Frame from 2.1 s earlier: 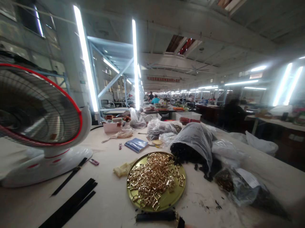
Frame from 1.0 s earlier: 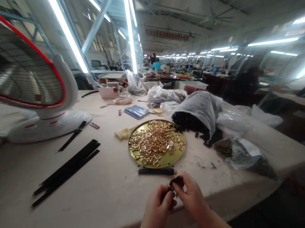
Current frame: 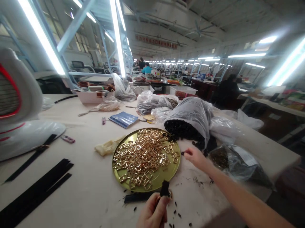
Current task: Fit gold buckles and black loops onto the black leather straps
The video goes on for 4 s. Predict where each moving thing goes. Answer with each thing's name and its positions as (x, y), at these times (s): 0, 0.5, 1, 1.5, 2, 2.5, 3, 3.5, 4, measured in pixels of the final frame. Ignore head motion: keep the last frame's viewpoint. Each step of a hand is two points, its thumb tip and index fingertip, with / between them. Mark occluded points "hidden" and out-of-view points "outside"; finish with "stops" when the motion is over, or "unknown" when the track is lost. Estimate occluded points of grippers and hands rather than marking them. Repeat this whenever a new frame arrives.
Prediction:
black leather strap with gold buckle: (163, 195) outside outside outside (158, 222) (158, 223) outside outside outside
small black loop: (183, 153) (173, 222) outside (173, 219) (170, 217) (177, 203) (181, 210) (176, 211) (170, 206)
left hand: (169, 193)/(168, 202) outside outside (174, 226)/(170, 227) (171, 221)/(170, 223) (164, 220)/outside outside outside (169, 227)/outside
right hand: (186, 155)/(185, 157) outside outside (172, 224)/(169, 221) (170, 225)/(173, 218) (179, 201)/(179, 205) (184, 209)/(181, 205) (180, 219)/(178, 205) (175, 210)/(175, 206)

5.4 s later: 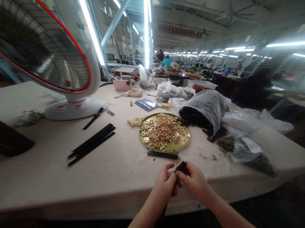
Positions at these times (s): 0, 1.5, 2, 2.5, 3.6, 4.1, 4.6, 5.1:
black leather strap with gold buckle: (175, 174) hidden hidden (185, 200) (193, 220) (181, 204) (174, 186) (169, 175)

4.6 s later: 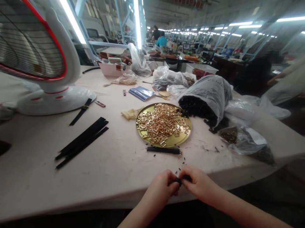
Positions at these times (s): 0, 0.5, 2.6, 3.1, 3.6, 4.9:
black leather strap with gold buckle: (176, 181) (171, 168) (89, 167) (88, 163) stops
black leather strap with gold buckle: (164, 150) (164, 150) (83, 164) (86, 158) stops
black leather strap: hidden hidden hidden hidden (115, 127) (173, 153)
left hand: (177, 187)/(178, 185) (170, 173)/(170, 170) (101, 154)/(96, 147) (90, 133)/(85, 134) (116, 133)/(113, 136) (176, 151)/(177, 157)
right hand: (185, 182)/(181, 182) (174, 168)/(173, 167) unknown

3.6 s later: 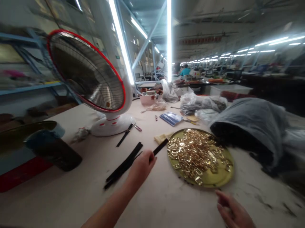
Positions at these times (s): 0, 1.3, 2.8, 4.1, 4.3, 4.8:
black leather strap: (153, 153) (216, 197) (218, 206) outside outside (220, 227)
gold buckle: hidden hidden hidden (227, 211) (232, 222) (233, 196)
left hand: (154, 160)/(151, 162) (221, 196)/(221, 204) (217, 196)/(213, 192) (227, 210)/(227, 216) (229, 216)/(223, 212) (224, 208)/(223, 213)

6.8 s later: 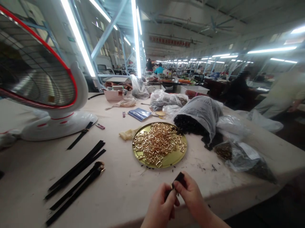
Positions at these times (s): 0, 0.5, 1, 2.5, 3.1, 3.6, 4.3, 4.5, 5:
black leather strap: (172, 190) (174, 174) (175, 162) (165, 174) (167, 192) (177, 216) (173, 205) (169, 197) (153, 178)
gold buckle: (173, 186) hidden hidden (175, 182) (183, 182) (192, 199) hidden hidden hidden
right hand: (175, 183)/(179, 187) (184, 161)/(181, 165) (193, 147)/(193, 144) (176, 172)/(174, 175) (176, 187)/(181, 186) (182, 208)/(181, 209) (182, 203)/(177, 200) (178, 200)/(174, 200) (170, 177)/(168, 176)

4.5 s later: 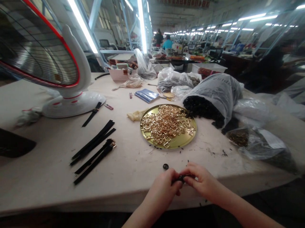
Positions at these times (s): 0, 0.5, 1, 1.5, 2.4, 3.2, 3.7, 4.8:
black leather strap: (178, 179) (161, 158) (166, 159) stops
bunch of black leather straps: (94, 141) (94, 141) (94, 140) (88, 140) (129, 139) (154, 157) (156, 163) (133, 155)
black leather strap: hidden hidden hidden hidden hidden (162, 151) (164, 162) (192, 166)
small black loop: (165, 167) (165, 167) (165, 167) (165, 167) (165, 167) (180, 144) (170, 140) (220, 154)
left hand: (181, 185)/(181, 185) (173, 160)/(170, 160) (98, 142)/(96, 138) (95, 144)/(96, 142) (140, 145)/(136, 143) (162, 157)/(163, 159) (164, 162)/(168, 162) (171, 178)/(168, 175)
right hand: (185, 180)/(181, 179) (178, 158)/(175, 157) (181, 164)/(178, 157) (169, 173)/(164, 172) (186, 168)/(185, 168) (180, 149)/(185, 151) (172, 143)/(175, 147) (219, 156)/(225, 164)

